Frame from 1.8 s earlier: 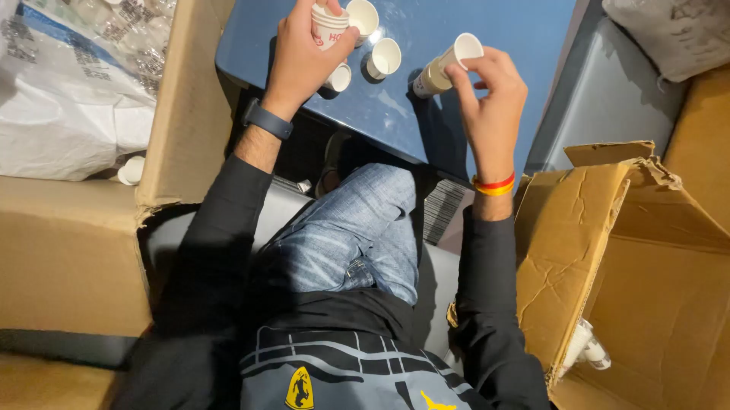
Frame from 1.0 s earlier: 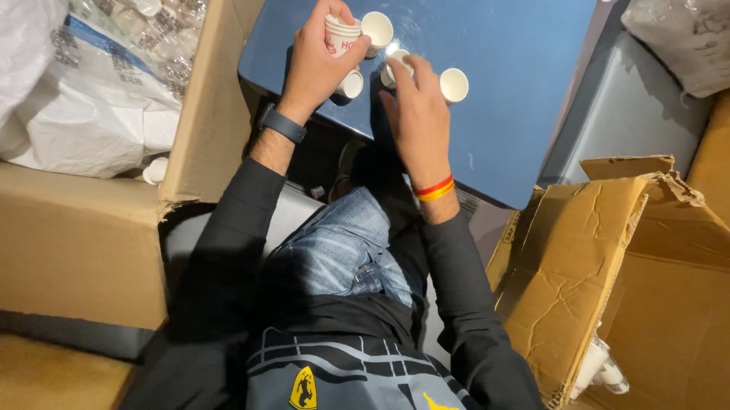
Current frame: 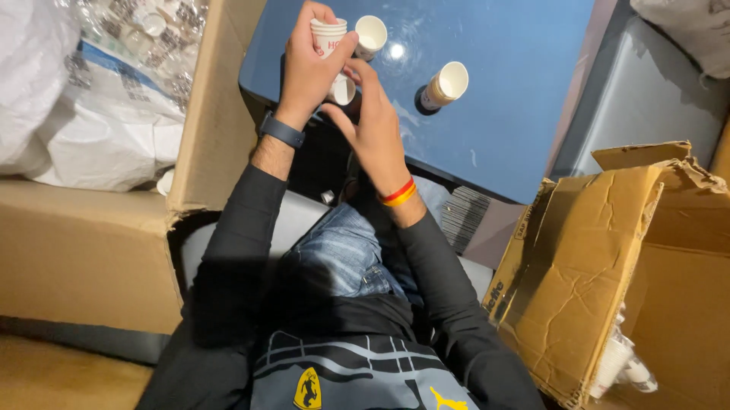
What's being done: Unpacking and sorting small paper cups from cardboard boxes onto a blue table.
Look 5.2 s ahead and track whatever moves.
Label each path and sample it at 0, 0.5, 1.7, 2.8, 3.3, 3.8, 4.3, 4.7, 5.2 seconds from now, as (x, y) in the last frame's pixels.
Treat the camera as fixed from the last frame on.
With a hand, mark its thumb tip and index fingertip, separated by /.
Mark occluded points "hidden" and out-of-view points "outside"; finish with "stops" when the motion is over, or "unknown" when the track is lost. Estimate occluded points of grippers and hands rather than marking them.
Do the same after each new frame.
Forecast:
short stack of white paper cups with red print: (328, 36) (328, 40) (355, 59) (356, 62) (361, 62) (354, 69) (363, 72) stops
small white paper cup: (341, 90) (496, 81) (447, 82) hidden hidden hidden hidden hidden hidden
small white paper cup: (370, 35) (370, 35) (390, 52) (466, 70) (441, 63) (438, 60) hidden hidden hidden
small white paper cup: hidden hidden hidden hidden hidden (388, 61) (446, 51) (448, 52) (438, 69)
left hand: (354, 37)/(334, 26) (352, 38)/(337, 28) (387, 72)/(353, 52) (380, 73)/(368, 54) (370, 71)/(372, 42) (372, 82)/(376, 44) (382, 86)/(381, 56) (379, 77)/(392, 48) (380, 81)/(392, 48)
right hand: (325, 112)/(349, 69) (490, 87)/(530, 69) (415, 100)/(427, 75) (453, 91)/(467, 83) (442, 85)/(444, 73) (403, 85)/(405, 74) (466, 70)/(467, 57) (407, 81)/(427, 51) (414, 79)/(428, 48)

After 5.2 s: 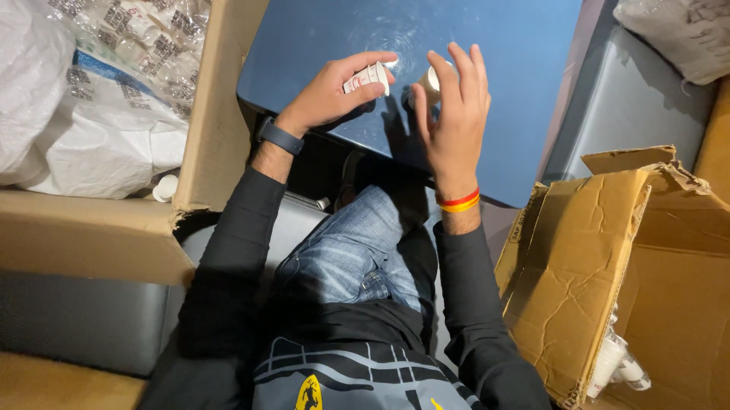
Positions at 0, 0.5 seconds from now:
right hand: (417, 87)/(431, 57) (411, 95)/(415, 85)

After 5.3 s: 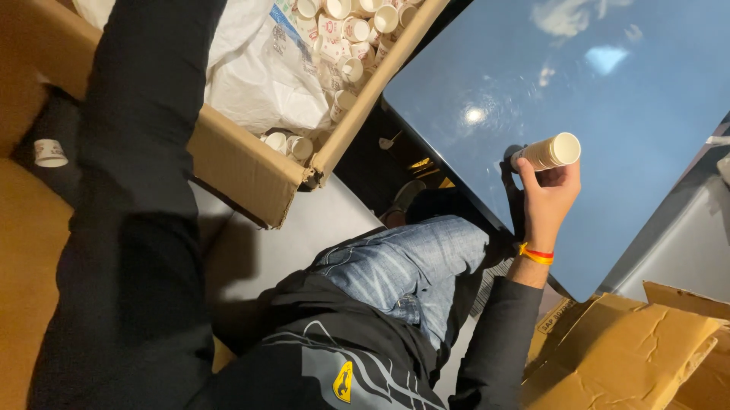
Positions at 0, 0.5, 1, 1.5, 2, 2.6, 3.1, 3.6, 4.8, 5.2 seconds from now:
handful of white paper cups with red print: hidden hidden hidden outside (447, 254) (469, 287) (451, 271) (464, 295) (460, 303) (464, 304)
right hand: (521, 159)/(548, 143) (518, 158)/(547, 142) (517, 159)/(548, 144) (528, 172)/(590, 159) (446, 293)/(458, 278) (472, 301)/(492, 289) (503, 314)/(549, 314) (452, 310)/(499, 320) (455, 322)/(493, 344) (446, 320)/(480, 338)

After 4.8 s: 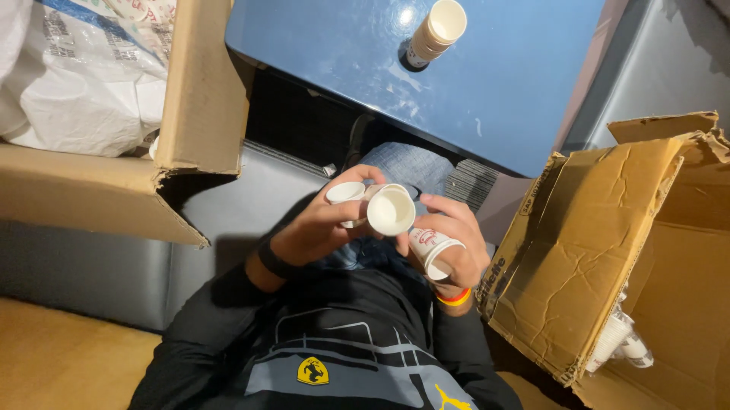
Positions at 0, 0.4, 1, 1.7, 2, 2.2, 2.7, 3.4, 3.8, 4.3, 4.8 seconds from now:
handful of white paper cups with red print: (390, 213) (392, 212) (391, 218) (375, 205) (371, 202) (363, 197) (371, 186) (366, 158) (370, 153) (367, 152) (368, 148)
small white paper cup: hidden hidden hidden hidden hidden (421, 154) (453, 5) (447, 16) hidden hidden hidden
small white paper cup: hidden hidden hidden hidden hidden hidden hidden (460, 43) (448, 13) (448, 13) hidden
small white paper cup: hidden hidden hidden hidden hidden hidden hidden hidden hidden outside (451, 8)
left hand: (367, 209)/(384, 184) (369, 211)/(387, 187) (379, 268)/(404, 177) (388, 222)/(400, 202) (386, 218)/(406, 190) (381, 212)/(399, 180) (373, 196)/(386, 159) (365, 161)/(379, 133) (367, 160)/(381, 131) stops
right hand: (389, 234)/(431, 240) (379, 237)/(415, 240) (384, 229)/(410, 215) (387, 220)/(385, 206) (394, 219)/(390, 213) (437, 168)/(438, 165) (459, 28)/(461, 16) (465, 75)/(468, 67) (433, 84)/(452, 39) (489, 37)/(492, 26) (385, 168)/(383, 141)

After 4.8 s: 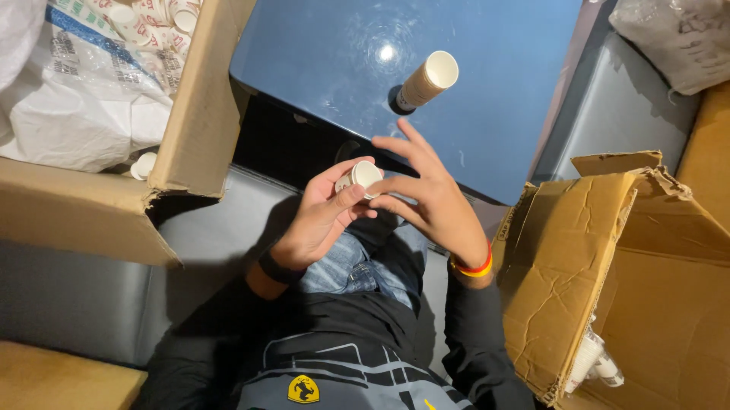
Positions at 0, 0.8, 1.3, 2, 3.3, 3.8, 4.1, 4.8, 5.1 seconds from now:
small white paper cup: hidden hidden (461, 50) (446, 47) (446, 47) (446, 47) (446, 47) hidden hidden
handful of white paper cups with red print: hidden hidden hidden hidden hidden (256, 166) (342, 226) (341, 218) (345, 219)
left hand: (359, 186)/(371, 161) (356, 184)/(372, 159) (348, 227)/(356, 206) (157, 20)/outside outside (268, 180)/(282, 138) (358, 238)/(366, 216) (341, 190)/(372, 187) (351, 191)/(376, 189)
right hand: (379, 198)/(379, 174) (388, 174)/(396, 140) (455, 73)/(467, 67) (481, 82)/(484, 80) (478, 94)/(482, 93) (389, 185)/(411, 149) (373, 224)/(366, 183) (445, 57)/(455, 45) (443, 62)/(448, 49)

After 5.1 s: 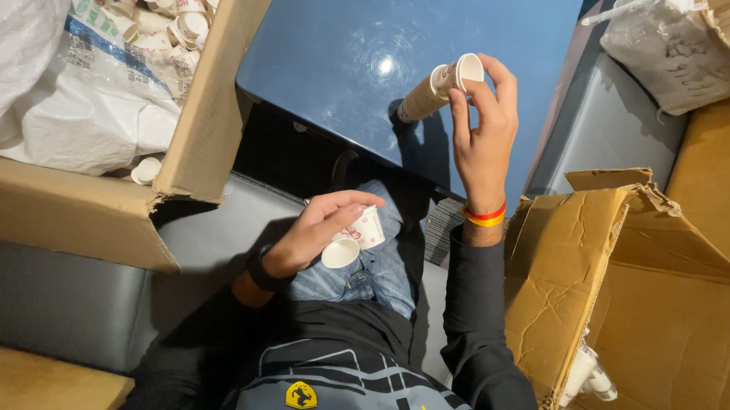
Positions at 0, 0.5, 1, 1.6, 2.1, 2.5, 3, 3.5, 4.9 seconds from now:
handful of white paper cups with red print: (351, 237) (353, 237) (352, 211) (350, 220) (349, 232) (355, 209) (429, 64) outside hidden
small white paper cup: hidden hidden hidden (365, 205) (370, 218) (401, 200) (479, 64) (470, 55) hidden
left hand: (359, 209)/(383, 207) (359, 211)/(380, 205) (359, 197)/(362, 170) (361, 206)/(358, 181) (369, 222)/(365, 194) (384, 204)/(380, 193) (426, 95)/(431, 70) (462, 23)/outside (372, 90)/(375, 55)
right hand: (452, 88)/(458, 77) (440, 91)/(461, 77) (357, 223)/(361, 178) (368, 220)/(379, 166) (377, 234)/(387, 190) (399, 218)/(413, 186) (464, 83)/(499, 62) (453, 71)/(489, 46) (413, 109)/(439, 88)

